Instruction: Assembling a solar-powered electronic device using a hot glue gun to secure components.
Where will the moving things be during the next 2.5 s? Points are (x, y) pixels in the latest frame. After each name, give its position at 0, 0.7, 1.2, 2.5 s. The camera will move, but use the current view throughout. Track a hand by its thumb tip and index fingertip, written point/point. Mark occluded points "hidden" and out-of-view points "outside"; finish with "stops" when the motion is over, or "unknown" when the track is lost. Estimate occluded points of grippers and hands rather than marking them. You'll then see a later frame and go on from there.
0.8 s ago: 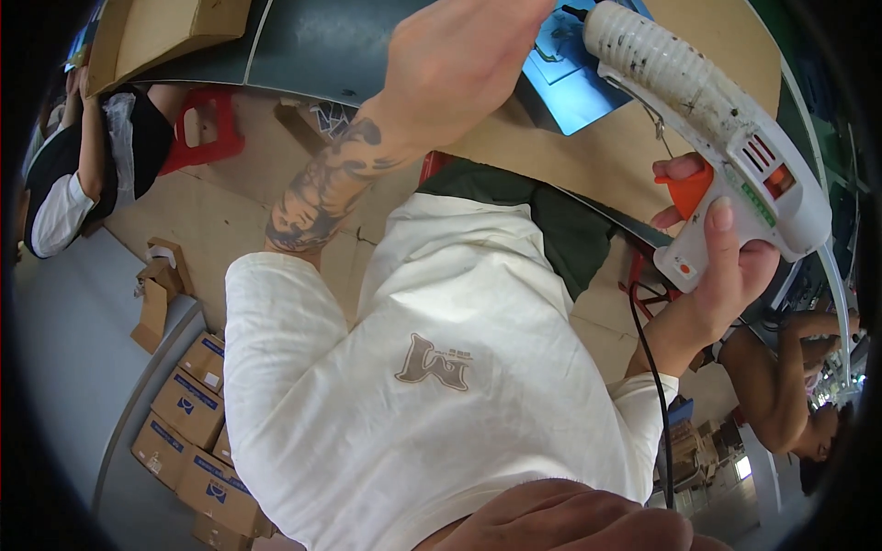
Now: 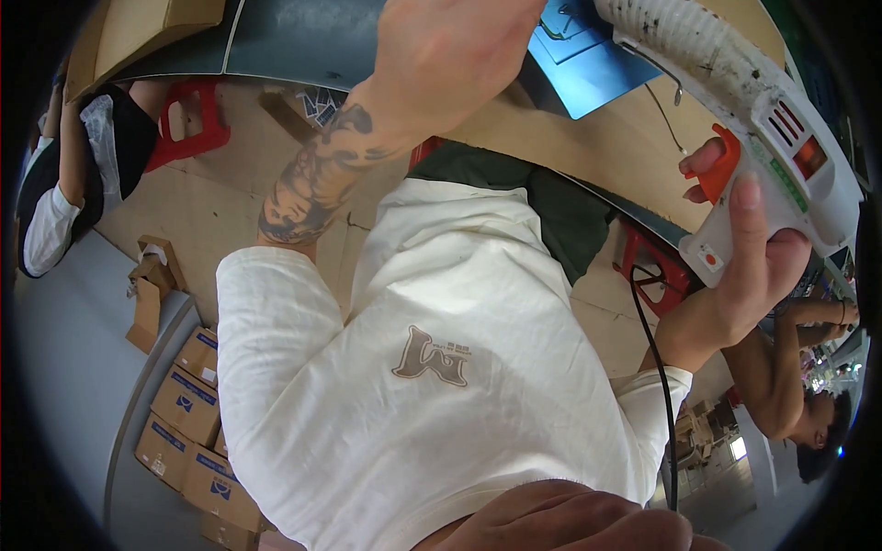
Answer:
white hot glue gun with orange trigger: (758, 110) (769, 124) (797, 127) (817, 101)
right hand: (743, 169)/(757, 129) (748, 177)/(766, 135) (800, 215)/(802, 177) (810, 238)/(810, 190)

